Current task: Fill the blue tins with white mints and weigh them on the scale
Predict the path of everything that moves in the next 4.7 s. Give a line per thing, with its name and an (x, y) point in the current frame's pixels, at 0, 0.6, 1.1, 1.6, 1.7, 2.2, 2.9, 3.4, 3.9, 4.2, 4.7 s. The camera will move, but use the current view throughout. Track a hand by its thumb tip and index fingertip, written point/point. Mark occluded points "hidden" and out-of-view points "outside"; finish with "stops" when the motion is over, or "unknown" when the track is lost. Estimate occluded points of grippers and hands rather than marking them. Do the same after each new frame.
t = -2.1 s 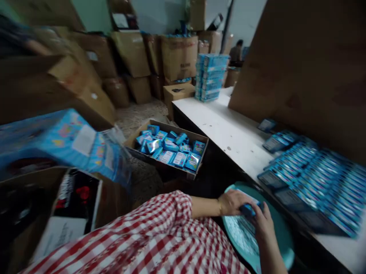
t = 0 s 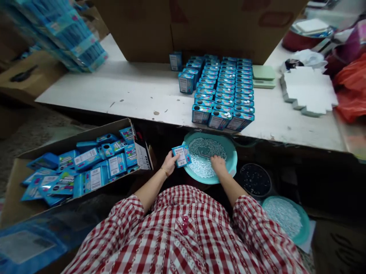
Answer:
blue mint tin: (181, 155) (189, 154) (187, 153) (188, 145) (191, 145) (200, 148) (194, 146) (192, 143) (199, 149) (200, 150) (194, 146)
narrow metal scoop: (205, 156) (206, 158) (200, 158) (206, 157) (210, 153) (210, 152) (207, 154) (201, 162) (205, 153) (204, 151) (199, 162)
left hand: (182, 152)/(180, 150) (187, 151)/(185, 148) (186, 151)/(185, 149) (188, 149)/(183, 143) (192, 150)/(188, 143) (197, 154)/(200, 146) (194, 152)/(190, 146) (193, 149)/(187, 143) (195, 156)/(197, 147) (195, 156)/(197, 148) (194, 151)/(190, 145)
right hand: (213, 160)/(212, 161) (219, 162)/(216, 163) (208, 163)/(205, 164) (216, 162)/(210, 162) (220, 160)/(214, 159) (222, 154)/(216, 156) (213, 160)/(211, 159) (212, 166)/(209, 165) (216, 154)/(213, 156) (213, 152)/(214, 153) (207, 164)/(204, 164)

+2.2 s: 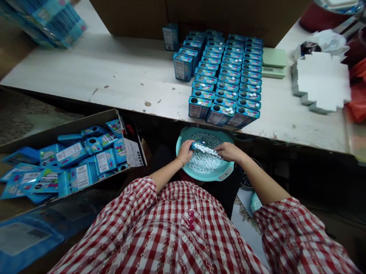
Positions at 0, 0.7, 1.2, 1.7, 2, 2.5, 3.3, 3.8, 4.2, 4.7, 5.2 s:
blue mint tin: (196, 145) (189, 143) (187, 140) (195, 147) (196, 147) (190, 143) (193, 147) (192, 145) (191, 145) (191, 144) (194, 148)
narrow metal scoop: (206, 150) (203, 151) (197, 159) (202, 152) (200, 150) (194, 158) (203, 152) (211, 151) (194, 160) (204, 155) (202, 152)
left hand: (193, 151)/(197, 143) (190, 149)/(185, 142) (188, 147)/(183, 140) (190, 153)/(193, 144) (191, 153)/(194, 145) (190, 148)/(186, 142) (190, 151)/(190, 144) (190, 150)/(188, 143) (191, 149)/(187, 143) (190, 149)/(187, 142) (188, 152)/(191, 145)
right hand: (220, 153)/(213, 154) (209, 157)/(208, 156) (209, 163)/(205, 162) (213, 154)/(209, 154) (210, 152)/(211, 153) (203, 161)/(199, 160) (213, 154)/(208, 156) (220, 154)/(217, 156) (203, 163)/(199, 161) (214, 159)/(210, 159) (210, 154)/(211, 157)

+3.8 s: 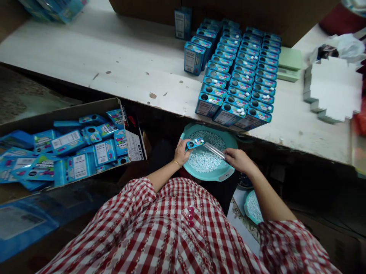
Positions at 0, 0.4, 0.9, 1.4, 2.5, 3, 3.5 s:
blue mint tin: (195, 143) (195, 142) (194, 142) (197, 146) (176, 99) (189, 67) (199, 64)
narrow metal scoop: (215, 151) (195, 158) (207, 154) (206, 152) (204, 158) stops
left hand: (193, 148)/(191, 141) (194, 147)/(191, 140) (193, 146)/(190, 140) (191, 150)/(194, 143) (176, 107)/(171, 95) (188, 78)/(186, 51) (194, 78)/(180, 55)
right hand: (224, 155)/(221, 156) (204, 161)/(201, 160) (217, 159)/(213, 159) (214, 155)/(214, 158) (213, 161)/(210, 159) (213, 164)/(209, 160) (213, 164)/(209, 159)

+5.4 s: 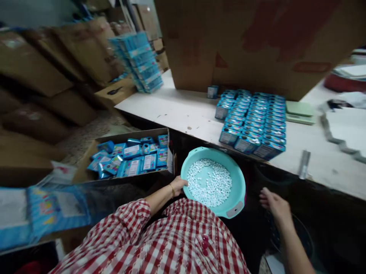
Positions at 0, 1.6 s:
teal basin with a few mints: (213, 181) (198, 109)
cardboard box of blue tins: (127, 158) (138, 163)
left hand: (188, 187)/(189, 180) (151, 141)/(150, 145)
right hand: (263, 189)/(260, 192) (199, 142)/(198, 137)

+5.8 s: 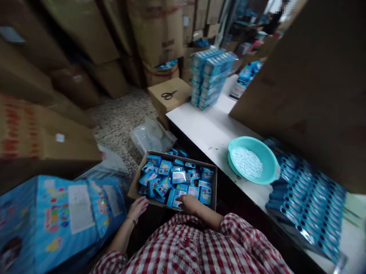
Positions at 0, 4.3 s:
cardboard box of blue tins: (174, 181) (196, 188)
left hand: (145, 199)/(145, 197) outside
right hand: (179, 208)/(174, 203) outside

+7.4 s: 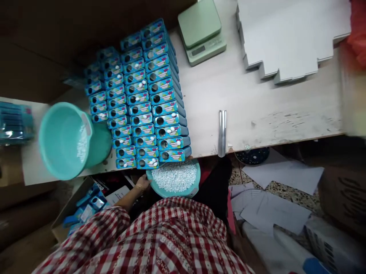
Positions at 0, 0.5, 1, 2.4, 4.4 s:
teal basin with a few mints: (71, 141) (71, 141) (71, 141) (158, 179) hidden
teal basin full of mints: (174, 177) (172, 177) (142, 239) stops
left hand: (151, 180)/(151, 178) (152, 179)/(153, 173) (110, 194)/(112, 181) unknown

